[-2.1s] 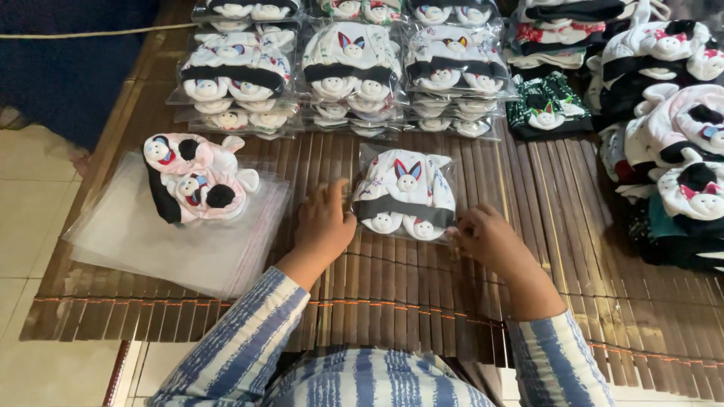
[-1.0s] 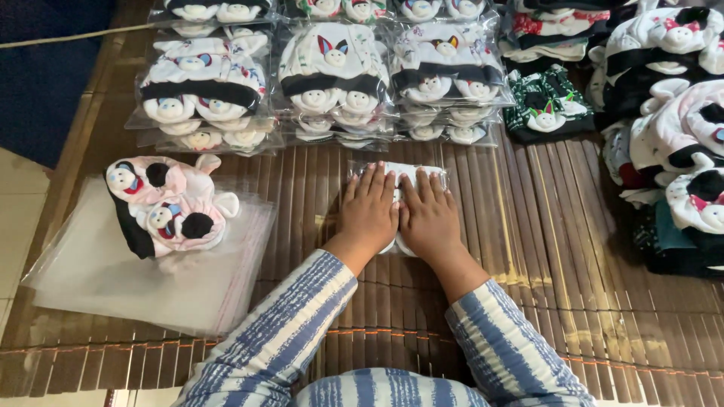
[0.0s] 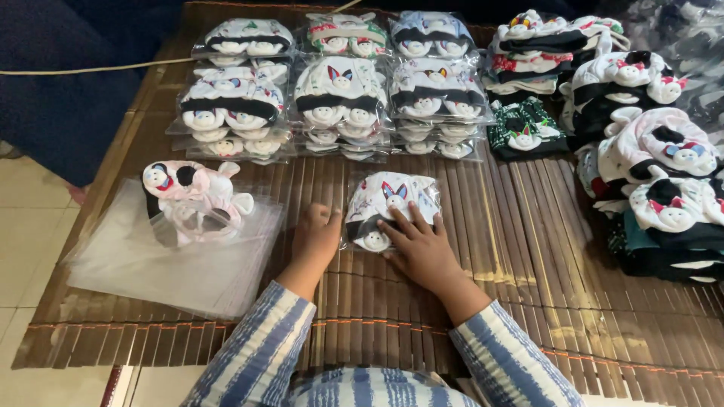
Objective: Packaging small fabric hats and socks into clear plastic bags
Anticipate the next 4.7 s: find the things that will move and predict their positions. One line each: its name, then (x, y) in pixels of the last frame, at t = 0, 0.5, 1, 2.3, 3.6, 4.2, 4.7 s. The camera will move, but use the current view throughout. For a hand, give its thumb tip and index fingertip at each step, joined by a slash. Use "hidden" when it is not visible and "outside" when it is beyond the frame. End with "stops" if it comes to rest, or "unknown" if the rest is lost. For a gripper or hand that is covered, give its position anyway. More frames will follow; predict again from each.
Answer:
bagged white hat and socks set: (391, 211) (393, 222) (396, 225) (405, 242) (263, 200) (252, 198) (256, 206)
stack of clear plastic bags: (175, 251) (175, 251) (175, 251) (202, 256) (218, 289) (181, 291) (181, 291)
pink hat and socks set: (195, 201) (195, 201) (195, 201) (195, 201) (208, 239) (195, 245) (195, 245)
left hand: (340, 211)/(328, 212) (351, 214)/(350, 217) (363, 216)/(353, 206) (121, 248)/(76, 251) (132, 293)/(104, 275) (319, 212)/(303, 176) (390, 240)/(383, 204)
right hand: (387, 257)/(379, 223) (386, 270)/(378, 238) (405, 259)/(406, 228) (441, 246)/(441, 246) (285, 195)/(298, 196) (360, 203)/(370, 192) (532, 170)/(538, 140)

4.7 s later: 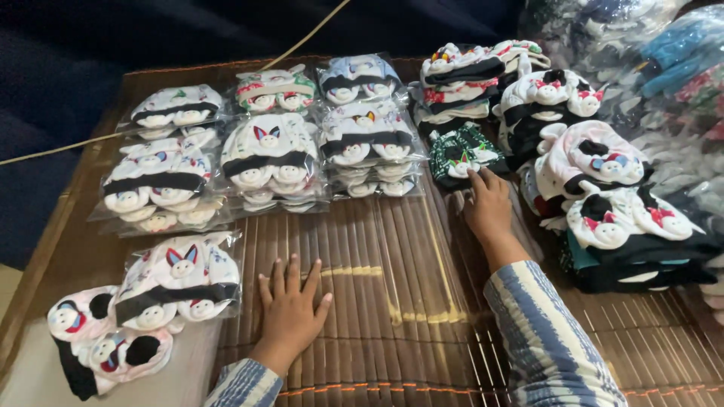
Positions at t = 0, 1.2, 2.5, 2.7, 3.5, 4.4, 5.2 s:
green patterned hat: (466, 156) (428, 217) (351, 300) (356, 298) (356, 298) (365, 284) (358, 282)
green patterned sock: hidden hidden (331, 291) (308, 271) (282, 278) stops
green patterned sock: hidden hidden (385, 292) (390, 288) (420, 260) (458, 265) hidden
left hand: (329, 298)/(316, 261) (328, 296)/(316, 261) (328, 313)/(329, 295) (295, 282)/(295, 270) (334, 334)/(333, 281) (366, 292)/(368, 281) (367, 293)/(373, 278)
right hand: (471, 200)/(471, 169) (428, 246)/(432, 225) (386, 330)/(384, 305) (398, 308)/(397, 291) (421, 295)/(410, 266) (466, 282)/(477, 256) (396, 323)/(390, 307)

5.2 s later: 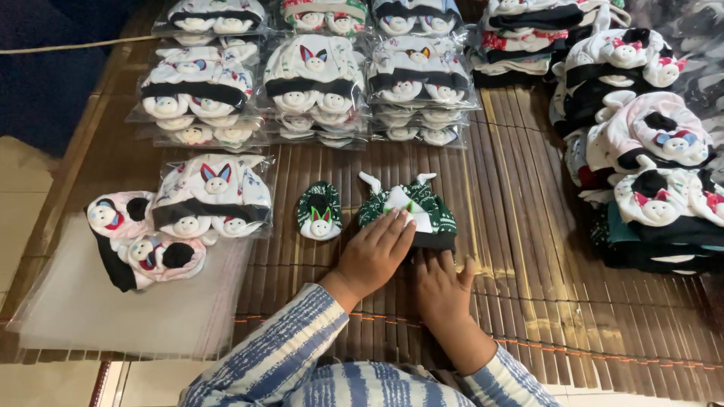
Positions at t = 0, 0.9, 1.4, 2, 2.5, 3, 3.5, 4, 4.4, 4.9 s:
green patterned sock: (319, 210) (319, 210) (317, 209) (355, 189) (378, 232) (392, 240) (382, 249) (378, 258) stops
left hand: (409, 232)/(418, 218) (372, 249)/(394, 226) (371, 253)/(379, 227) (382, 245)/(387, 227) (370, 252)/(369, 237) (382, 222)/(388, 198) (361, 243)/(377, 215) (356, 249)/(369, 222) (360, 246)/(366, 230) (371, 249)/(382, 233)
right hand: (425, 270)/(420, 254) (424, 264)/(418, 235) (327, 247)/(317, 209) (368, 191)/(361, 177) (381, 267)/(368, 241) (380, 265)/(375, 237) (378, 268)/(377, 241) (401, 277)/(382, 250) (433, 248)/(433, 236) (430, 246)/(426, 224)

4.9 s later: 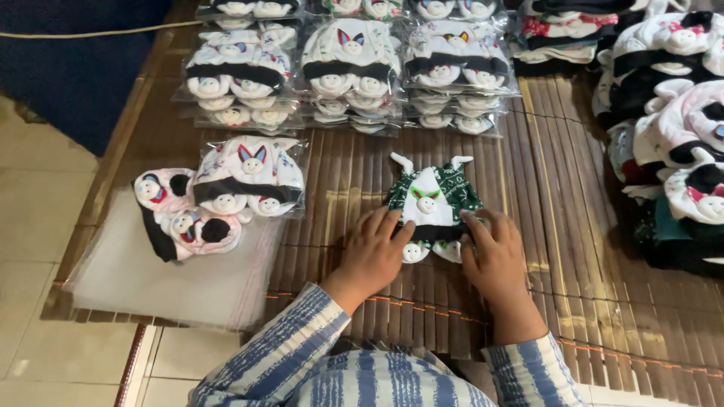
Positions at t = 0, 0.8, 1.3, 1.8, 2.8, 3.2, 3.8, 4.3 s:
clear plastic bag: hidden hidden hidden (180, 285) (193, 272) (286, 273) (369, 240) (326, 208)
left hand: (402, 238)/(414, 221) (412, 251)/(414, 214) (248, 285)/(227, 256) (213, 262)/(210, 254) (242, 236)/(253, 210) (240, 238)/(250, 210) (277, 239)/(291, 258) (290, 193)/(302, 182)
right hand: (463, 237)/(459, 214) (433, 238)/(434, 211) (439, 235)/(433, 211) (432, 226)/(445, 195) (276, 243)/(266, 244) (369, 240)/(349, 246) (464, 173)/(414, 162) (385, 272)/(370, 236)

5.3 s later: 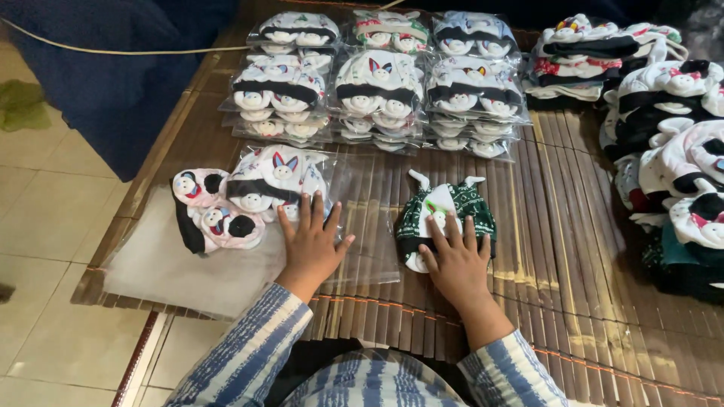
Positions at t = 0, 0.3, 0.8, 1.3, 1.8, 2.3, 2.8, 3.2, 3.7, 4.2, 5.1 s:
green patterned hat: (445, 217) (445, 217) (453, 218) (448, 218) (455, 210) (456, 209) (459, 219) (456, 222) (458, 220) (463, 225) (433, 280)
green patterned sock: (417, 261) (417, 261) (431, 259) (426, 261) (446, 258) hidden hidden hidden hidden hidden hidden
clear plastic bag: (345, 220) (342, 228) (354, 223) (354, 223) (354, 223) (354, 223) (353, 229) (351, 231) (369, 221) (397, 216) (426, 206)
left hand: (349, 237)/(336, 206) (346, 243)/(337, 208) (426, 234)/(399, 231) (424, 232)/(397, 218) (449, 227)/(435, 215) (440, 219)/(437, 220) (355, 277)/(353, 243) (336, 299)/(335, 255) (358, 268)/(367, 252) (394, 275)/(401, 254) (437, 243)/(443, 234)
right hand: (420, 248)/(428, 218) (428, 247)/(435, 215) (472, 228)/(508, 238) (465, 236)/(494, 241) (458, 236)/(475, 221) (436, 246)/(445, 212) (466, 249)/(467, 214) (463, 252)/(461, 217) (467, 249)/(468, 218) (474, 252)/(477, 219) (478, 329)/(460, 286)

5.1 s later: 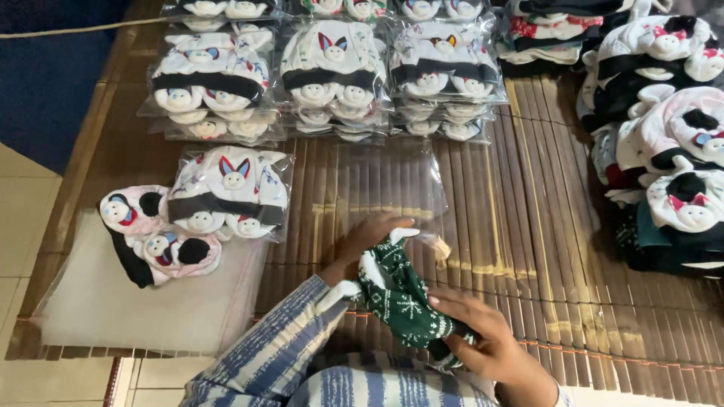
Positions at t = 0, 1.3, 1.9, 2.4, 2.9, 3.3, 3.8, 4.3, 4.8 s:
green patterned hat: (403, 296) (433, 262) (421, 230) (421, 222) (414, 221) (418, 216) (409, 204) (411, 204) (402, 199)
green patterned sock: hidden hidden hidden hidden hidden hidden hidden (392, 250) (378, 240)
clear plastic bag: (393, 198) (407, 204) (409, 209) (407, 212) (402, 215) (403, 207) (400, 205) (404, 209) (400, 203)
left hand: (407, 239)/(413, 226) (423, 241)/(424, 215) (443, 260)/(448, 233) (445, 282)/(459, 257) (445, 273)/(451, 244) (450, 279)/(463, 257) (424, 281)/(438, 250) (395, 268)/(381, 223) (369, 251)/(369, 214)
right hand: (453, 341)/(432, 301) (449, 298)/(452, 260) (428, 295)/(436, 261) (433, 269)/(439, 240) (412, 292)/(424, 260) (402, 294)/(421, 264) (404, 279)/(403, 253) (437, 279)/(457, 223) (442, 261)/(442, 233)

